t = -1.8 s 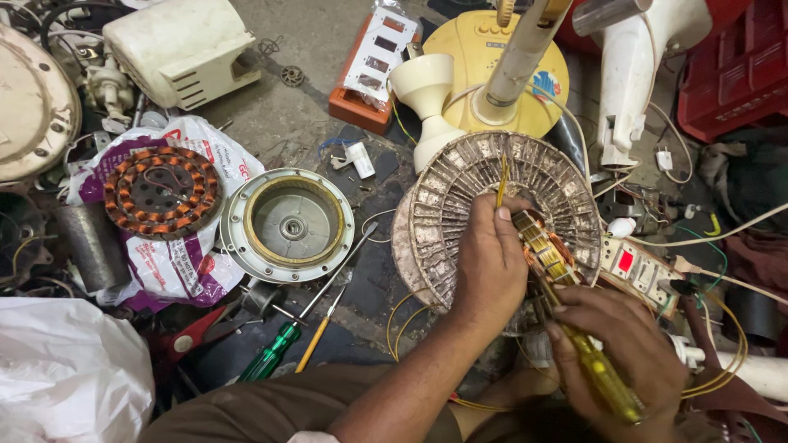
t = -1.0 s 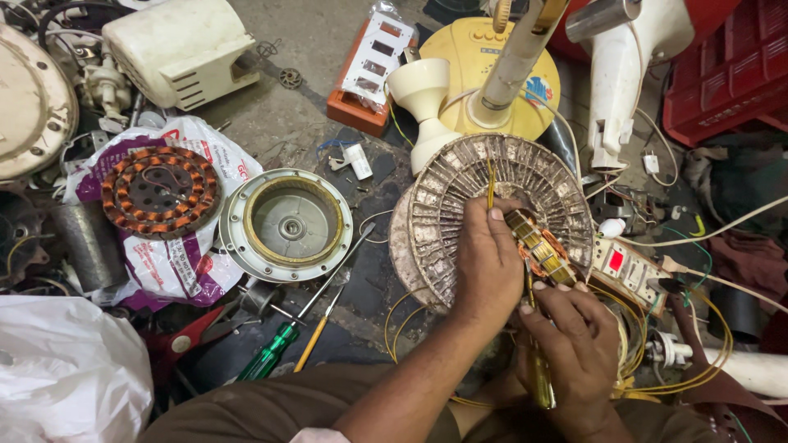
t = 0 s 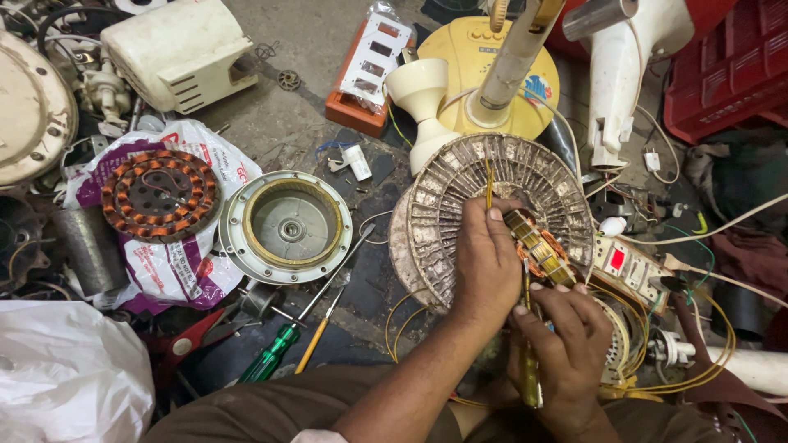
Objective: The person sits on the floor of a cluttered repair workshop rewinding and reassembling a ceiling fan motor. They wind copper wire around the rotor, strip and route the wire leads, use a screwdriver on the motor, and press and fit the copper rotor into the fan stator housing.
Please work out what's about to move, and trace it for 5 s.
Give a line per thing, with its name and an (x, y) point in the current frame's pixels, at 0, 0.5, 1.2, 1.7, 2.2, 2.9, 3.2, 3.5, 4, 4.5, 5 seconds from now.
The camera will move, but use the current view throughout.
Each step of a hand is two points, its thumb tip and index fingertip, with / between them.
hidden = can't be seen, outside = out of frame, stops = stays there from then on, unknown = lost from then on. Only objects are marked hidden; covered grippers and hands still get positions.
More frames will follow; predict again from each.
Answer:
yellow-handled screwdriver: (529, 354) (537, 356) (522, 347) (522, 345) (541, 352) (546, 354) (542, 349) (544, 354) (545, 352) (548, 358) (541, 363)

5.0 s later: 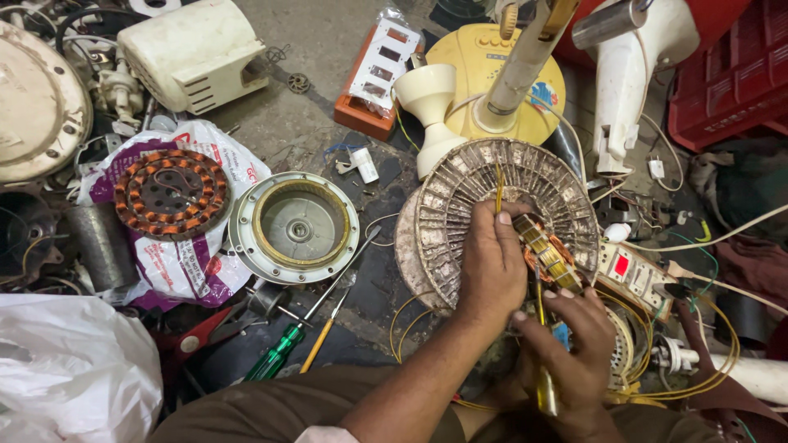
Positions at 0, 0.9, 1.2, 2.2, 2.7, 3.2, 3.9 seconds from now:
copper-wound fan motor core with shaft: (544, 253) (541, 250) (542, 249) (551, 254) (576, 268) (577, 272) (564, 269)
yellow-handled screwdriver: (544, 367) (540, 356) (542, 357) (709, 359) (602, 349) (595, 350) (620, 348)
yellow wire leads: (499, 198) (495, 195) (496, 195) (507, 195) (554, 217) (555, 217) (535, 208)
left hand: (505, 213)/(516, 210) (501, 212)/(513, 208) (502, 211)/(512, 208) (511, 212)/(524, 209) (553, 237)/(555, 221) (553, 237)/(554, 223) (535, 228)/(545, 218)
right hand: (518, 332)/(518, 319) (521, 326)/(509, 307) (518, 330)/(507, 307) (667, 316)/(669, 298) (577, 313)/(593, 291) (570, 308)/(587, 301) (585, 313)/(596, 314)

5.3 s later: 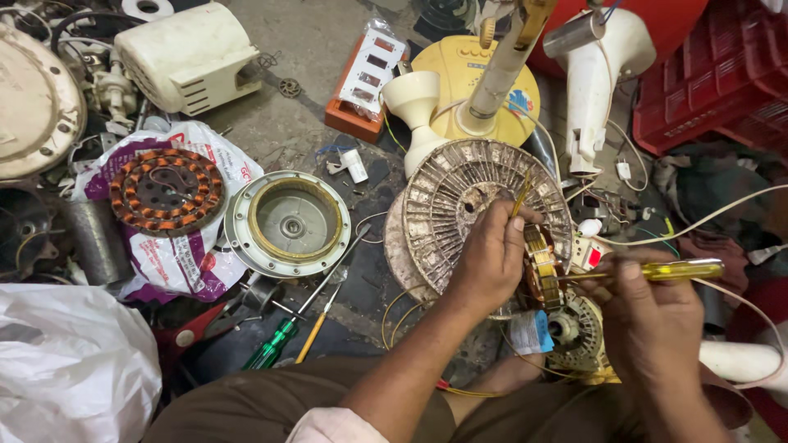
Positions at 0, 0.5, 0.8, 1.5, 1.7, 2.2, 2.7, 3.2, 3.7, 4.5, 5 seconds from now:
copper-wound fan motor core with shaft: (542, 266) (542, 266) (542, 267) (531, 253) (514, 235) (510, 226) (521, 240) stops
yellow-handled screwdriver: (653, 271) (636, 282) (636, 278) (584, 270) (558, 237) (546, 230) (455, 343) (505, 358) (484, 339) (469, 340) (468, 341)
yellow wire leads: (520, 201) (522, 203) (523, 203) (394, 310) (403, 183) (343, 261) (420, 286) (473, 325) (447, 320) (439, 239) (437, 239)
left hand: (519, 217)/(528, 216) (522, 219)/(531, 218) (522, 219)/(531, 218) (484, 202)/(499, 198) (414, 202)/(432, 196) (346, 276)/(356, 287) (423, 310)/(427, 311) (369, 258)/(365, 253) (407, 224)/(406, 214) (427, 246)/(427, 236) (424, 246)/(425, 238)
right hand: (631, 265)/(626, 257) (596, 276)/(602, 275) (604, 273)/(607, 262) (550, 277)/(551, 267) (528, 239)/(528, 239) (521, 233)/(523, 219) (430, 337)/(430, 327) (482, 347)/(480, 348) (462, 339)/(454, 357) (444, 343)/(439, 355) (444, 347)/(437, 352)

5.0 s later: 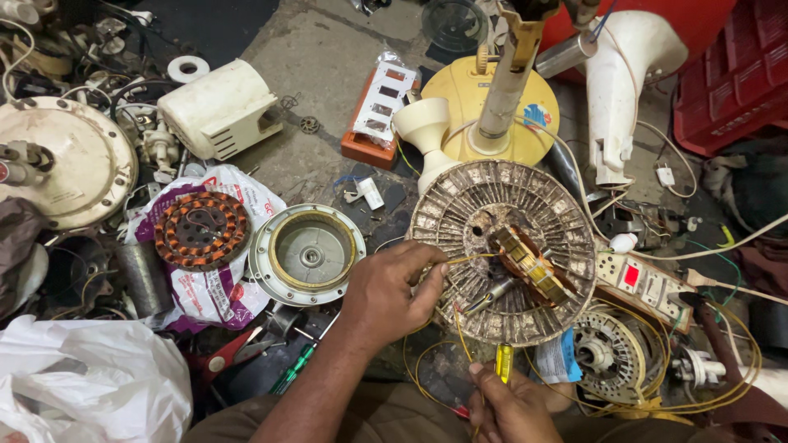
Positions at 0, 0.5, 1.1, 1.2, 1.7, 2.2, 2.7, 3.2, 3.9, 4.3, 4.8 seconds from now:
yellow-handled screwdriver: (504, 363) (504, 364) (507, 364) (507, 363) (507, 359) (467, 356) (432, 350) (437, 342) (521, 341) (518, 220) (505, 222)
yellow wire leads: (461, 260) (468, 265) (467, 263) (468, 265) (463, 271) (432, 307) (406, 290) (411, 282) (389, 289) (387, 267) (397, 268)
left hand: (441, 269)/(442, 261) (447, 275)/(449, 265) (448, 276)/(449, 264) (448, 276)/(448, 266) (447, 288)/(446, 273) (428, 305)/(424, 297) (414, 304)/(410, 296) (419, 295)/(414, 286) (395, 310)/(395, 308) (394, 284)/(395, 285) (402, 286)/(404, 285)
right hand: (477, 369)/(471, 374) (478, 367)/(472, 373) (479, 367)/(475, 374) (479, 367)/(473, 374) (482, 366)/(478, 373) (445, 359)/(446, 377) (415, 355)/(408, 363) (420, 348)/(413, 349) (488, 342)/(490, 310) (517, 250)/(501, 232) (503, 250)/(482, 223)

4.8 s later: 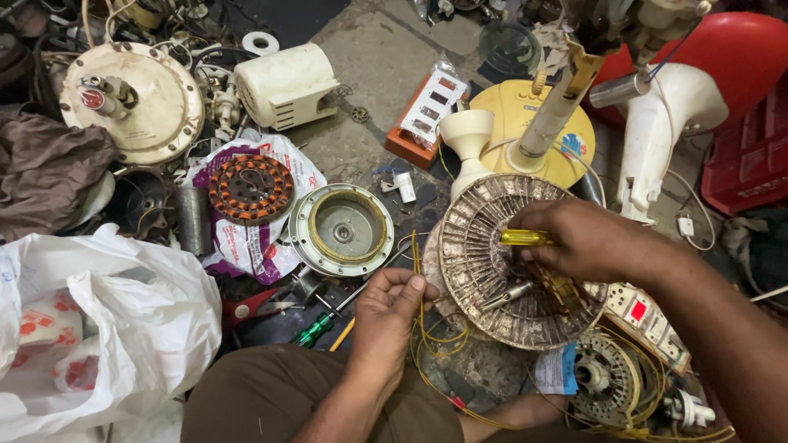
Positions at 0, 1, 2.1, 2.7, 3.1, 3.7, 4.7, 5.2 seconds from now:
yellow-handled screwdriver: (527, 237) (715, 345) (625, 280) (633, 281) (635, 284) (644, 285) (669, 292) (668, 295)
yellow wire leads: (416, 262) (428, 342) (494, 338) (497, 339) (499, 338) (501, 338) (505, 338) (507, 338)
left hand: (419, 279)/(420, 279) (393, 303)/(388, 298) (405, 322)/(406, 310) (408, 323)/(408, 313) (410, 325)/(410, 313) (419, 322)/(416, 314) stops
right hand: (521, 263)/(504, 235) (650, 323)/(651, 283) (570, 263)/(568, 250) (579, 263)/(576, 250) (579, 267)/(577, 253) (586, 266)/(583, 253) (601, 268)/(596, 263) (604, 268)/(601, 258)

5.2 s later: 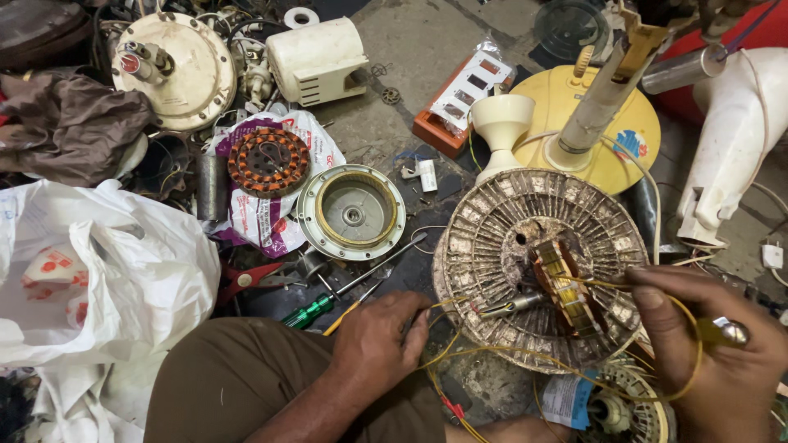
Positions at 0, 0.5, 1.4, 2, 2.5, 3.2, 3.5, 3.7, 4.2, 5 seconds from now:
yellow-handled screwdriver: (723, 332) (722, 340) (704, 343) (702, 339) (703, 340) (703, 339) (718, 343) (722, 346) (712, 347) (699, 344)
right hand: (644, 289)/(643, 277) (637, 290)/(638, 278) (633, 296)/(634, 281) (632, 292)/(634, 278) (631, 291)/(634, 279) (631, 296)/(632, 281) (639, 295)/(638, 283) (641, 292)/(640, 285) (629, 297)/(633, 284) (626, 297)/(630, 282)

